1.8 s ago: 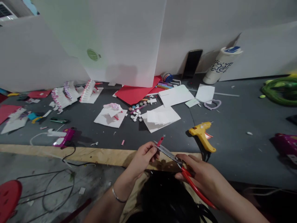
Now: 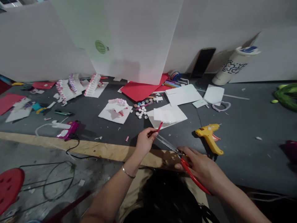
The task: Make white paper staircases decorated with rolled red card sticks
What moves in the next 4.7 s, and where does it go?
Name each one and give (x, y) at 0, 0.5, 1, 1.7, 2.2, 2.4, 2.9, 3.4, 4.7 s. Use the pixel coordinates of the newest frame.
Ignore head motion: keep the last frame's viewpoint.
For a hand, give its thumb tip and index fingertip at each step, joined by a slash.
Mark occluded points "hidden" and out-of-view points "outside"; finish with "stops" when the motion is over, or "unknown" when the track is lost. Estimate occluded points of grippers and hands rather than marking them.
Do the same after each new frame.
scissors with red and yellow handles: (180, 155) (187, 150) (192, 149) (192, 149) (190, 148) (190, 148) (190, 148) (189, 146) (189, 153)
rolled red card stick: (159, 128) (157, 126) (162, 124) (162, 123) (161, 123) (161, 123) (161, 122) (164, 123) (163, 136)
left hand: (158, 133)/(157, 133) (159, 129)/(157, 129) (163, 126)/(161, 127) (163, 125)/(161, 126) (163, 125)/(161, 126) (162, 125)/(160, 125) (163, 124)/(160, 125) (165, 127)/(163, 127) (164, 139)/(162, 138)
right hand: (178, 162)/(177, 153) (183, 157)/(181, 149) (187, 156)/(185, 148) (188, 156)/(186, 149) (186, 154)/(184, 148) (186, 155)/(184, 148) (186, 154)/(184, 148) (186, 153)/(184, 148) (186, 161)/(184, 150)

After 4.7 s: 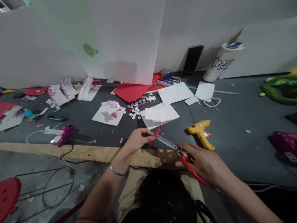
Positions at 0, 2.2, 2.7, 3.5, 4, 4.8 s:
scissors with red and yellow handles: (181, 152) (228, 123) (233, 124) stops
rolled red card stick: (155, 136) (191, 145) (183, 142) (177, 139) stops
left hand: (156, 139)/(154, 139) (193, 152)/(187, 147) (181, 143)/(183, 143) (176, 139)/(178, 139) (175, 142)/(179, 141) (173, 142)/(175, 143)
right hand: (178, 159)/(177, 149) (227, 127)/(228, 121) (186, 142)/(182, 142) (182, 144)/(178, 145) (180, 143)/(177, 140) (180, 144)/(180, 142)

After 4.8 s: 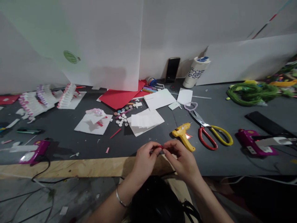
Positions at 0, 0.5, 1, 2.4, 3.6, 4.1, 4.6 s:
yellow hot glue gun: (182, 133) (182, 133) (182, 133) (195, 145) (177, 157) (185, 150) (178, 133)
rolled red card stick: (161, 147) (161, 148) (160, 150) (157, 138) (157, 138) (155, 137) (158, 139)
left hand: (159, 149)/(161, 149) (160, 150)/(163, 149) (162, 154)/(159, 153) (158, 138)/(159, 138) (159, 139)/(160, 137) (157, 137)/(158, 136) (159, 139)/(160, 138)
right hand: (164, 150)/(165, 147) (165, 150)/(166, 150) (164, 152)/(165, 152) (187, 151)/(186, 149) (172, 163)/(175, 164) (177, 155)/(182, 152) (171, 142)/(171, 139)

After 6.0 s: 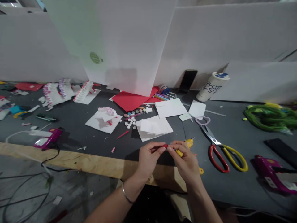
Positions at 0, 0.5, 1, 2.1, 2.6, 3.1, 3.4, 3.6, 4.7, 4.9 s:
rolled red card stick: (161, 147) (167, 145) (164, 146) (159, 150) (154, 148) (146, 140) (146, 136) stops
left hand: (166, 148)/(165, 145) (164, 150)/(169, 146) (165, 148)/(165, 144) (164, 153)/(161, 150) (158, 150)/(158, 150) (148, 142)/(148, 143) (149, 139)/(148, 139) (149, 138)/(148, 138) (150, 139)/(148, 137) (149, 140)/(148, 135)
right hand: (169, 148)/(168, 149) (168, 147)/(167, 148) (167, 148)/(166, 148) (165, 151)/(163, 149) (162, 153)/(158, 149) (164, 152)/(160, 147) stops

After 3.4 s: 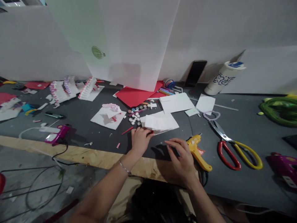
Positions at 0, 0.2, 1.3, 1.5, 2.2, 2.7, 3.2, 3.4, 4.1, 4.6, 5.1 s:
rolled red card stick: (151, 132) (152, 131) (152, 132) (152, 132) (152, 131) hidden hidden hidden (148, 136) (157, 143) (159, 146)
left hand: (153, 134)/(152, 135) (154, 133)/(153, 133) (155, 135)/(152, 133) (154, 136)/(152, 131) (153, 133)/(152, 132) (153, 134)/(152, 133) (154, 134)/(152, 132) (153, 135)/(150, 131) (149, 139)/(150, 140) (159, 145)/(158, 149) (162, 150)/(161, 150)
right hand: (170, 147)/(165, 143) (170, 147)/(165, 143) (169, 147)/(164, 144) (169, 147)/(165, 144) (168, 147)/(163, 144) (168, 147)/(164, 144) (168, 147)/(163, 144) (168, 147)/(164, 144) (194, 152)/(191, 145) (193, 154)/(195, 148) (194, 154)/(196, 148)

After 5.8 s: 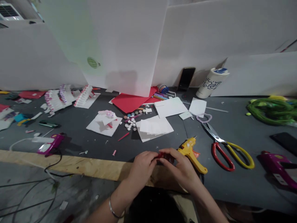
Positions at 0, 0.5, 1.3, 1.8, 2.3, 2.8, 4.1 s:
rolled red card stick: (159, 157) (157, 153) (147, 139) (147, 137) (146, 136) (148, 135) (148, 135)
left hand: (156, 160)/(161, 159) (157, 156)/(156, 153) (148, 141)/(149, 140) (148, 140)/(149, 138) (148, 138)/(150, 137) (149, 137)/(149, 136) (149, 136)/(149, 135)
right hand: (162, 159)/(159, 154) (159, 155)/(159, 154) (162, 153)/(158, 153) (162, 154)/(158, 153) (164, 139)/(160, 135) (163, 137)/(158, 130) (162, 137)/(157, 130)

